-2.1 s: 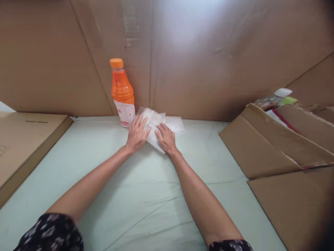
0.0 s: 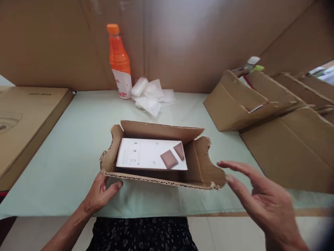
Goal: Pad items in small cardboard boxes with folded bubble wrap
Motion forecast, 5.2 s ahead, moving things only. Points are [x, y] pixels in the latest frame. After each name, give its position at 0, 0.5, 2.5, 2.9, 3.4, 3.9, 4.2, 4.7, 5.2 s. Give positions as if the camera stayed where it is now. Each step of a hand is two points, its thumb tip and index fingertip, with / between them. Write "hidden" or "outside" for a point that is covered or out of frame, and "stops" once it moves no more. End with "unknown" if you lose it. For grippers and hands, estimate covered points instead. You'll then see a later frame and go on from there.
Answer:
small cardboard box holding a white carton: [159, 157] [129, 136] [104, 97] [103, 92] stops
bubble wrap strip: [139, 86] [139, 86] [139, 86] [139, 86] [151, 140] [146, 159] [145, 165] [148, 155] [143, 155]
left hand: [123, 177]/[124, 160] [111, 158]/[106, 149] [96, 120]/[93, 119] [95, 121]/[86, 115] [141, 142]/[130, 122] [134, 162]/[136, 153] [132, 168]/[136, 158] [114, 142]/[116, 131] [135, 171]/[141, 156]
right hand: [227, 176]/[220, 164] [160, 161]/[157, 145] [131, 118]/[130, 107] [144, 116]/[139, 115] [154, 133]/[151, 133] [165, 143]/[163, 139] [157, 138]/[155, 137] [189, 148]/[191, 140] [180, 154]/[177, 149]

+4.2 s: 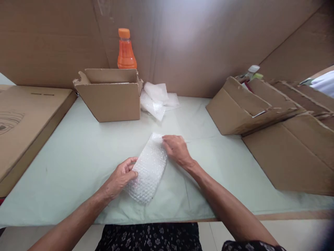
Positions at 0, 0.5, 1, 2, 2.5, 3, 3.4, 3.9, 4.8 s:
bubble wrap strip: [149, 169] [152, 155] [148, 154] [164, 184] [157, 157] [154, 160] [151, 157] [152, 166] [162, 166]
left hand: [141, 172]/[143, 161] [121, 144]/[123, 133] [141, 175]/[148, 160] [141, 169]/[161, 160] [151, 169]/[149, 149] [153, 187]/[159, 173] [147, 172]/[147, 158] [143, 170]/[143, 159] [126, 138]/[124, 121]
right hand: [163, 141]/[161, 140] [196, 152]/[197, 144] [187, 158]/[183, 152] [184, 225]/[171, 208] [176, 190]/[171, 175] [168, 182]/[161, 181] [164, 178]/[156, 174] [160, 183]/[155, 177] [165, 164]/[166, 166]

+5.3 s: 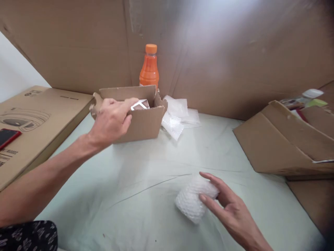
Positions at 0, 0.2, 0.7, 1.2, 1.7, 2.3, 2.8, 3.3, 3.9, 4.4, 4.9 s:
small cardboard box holding a white carton: [130, 115] [125, 148] [113, 155] [104, 158] [97, 160] [131, 152] [121, 158] [79, 154] [67, 142] hidden hidden
bubble wrap strip: [195, 198] [188, 180] [168, 135] [160, 137] [156, 142] [162, 140] [154, 152] [95, 181] [70, 167] hidden hidden
left hand: [129, 114]/[139, 102] [115, 171]/[134, 154] [88, 176]/[102, 172] [89, 177]/[99, 171] [89, 177]/[103, 171] [104, 179]/[100, 163] [90, 170]/[91, 156] [63, 194]/[65, 171] [80, 183]/[35, 172] unknown

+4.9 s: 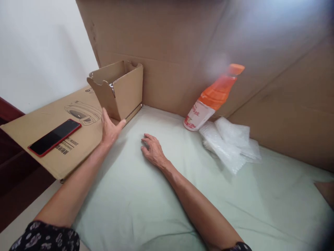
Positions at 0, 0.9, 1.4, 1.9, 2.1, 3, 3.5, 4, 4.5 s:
small cardboard box holding white snack bags: [327, 192] outside hidden outside [207, 167] [188, 156] [198, 161] [213, 167] [208, 148]
bubble wrap strip: hidden hidden hidden hidden hidden [279, 135] [318, 244] [318, 244] [320, 247]
right hand: [142, 147]/[139, 141] outside unknown

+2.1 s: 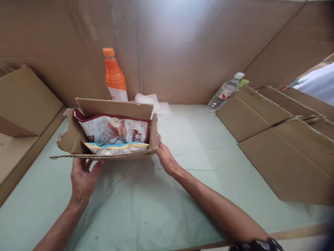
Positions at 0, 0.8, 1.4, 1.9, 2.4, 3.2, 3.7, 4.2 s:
small cardboard box holding white snack bags: [111, 131] [114, 130] [115, 131] [121, 129] [118, 118] stops
bubble wrap strip: hidden [162, 90] [190, 142] [190, 142] [191, 143] [171, 173] [163, 178] [170, 165]
left hand: [105, 159]/[94, 152] [104, 157]/[95, 154] [100, 156]/[95, 151] [106, 157]/[99, 153] [117, 161]/[111, 150] [141, 188]/[142, 180] [145, 213]/[141, 188] [160, 182]/[155, 165]
right hand: [153, 143]/[145, 137] [169, 86]/[167, 89] [170, 143]/[170, 132] [150, 149]/[150, 142] [172, 146]/[164, 139] [209, 179]/[199, 177] [177, 169]/[165, 159] [189, 185]/[189, 168]

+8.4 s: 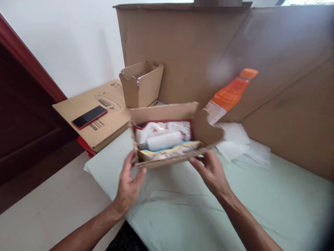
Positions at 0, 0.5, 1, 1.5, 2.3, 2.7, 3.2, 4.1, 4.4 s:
small cardboard box holding white snack bags: [170, 136] [101, 107] [105, 103] [147, 124] stops
small cardboard box holding red snack packets: hidden hidden hidden hidden hidden outside hidden [189, 157] [185, 155]
bubble wrap strip: hidden [228, 141] [228, 141] [228, 141] [228, 141] [228, 141] [228, 141] [288, 178] [251, 219]
left hand: [143, 167]/[136, 152] [103, 134]/[89, 123] [105, 130]/[92, 118] [159, 193]/[162, 183] [187, 205]/[187, 198] [197, 230]/[199, 201] unknown
right hand: [188, 157]/[190, 151] [127, 118]/[134, 103] [135, 124]/[136, 109] [179, 191]/[176, 179] outside unknown

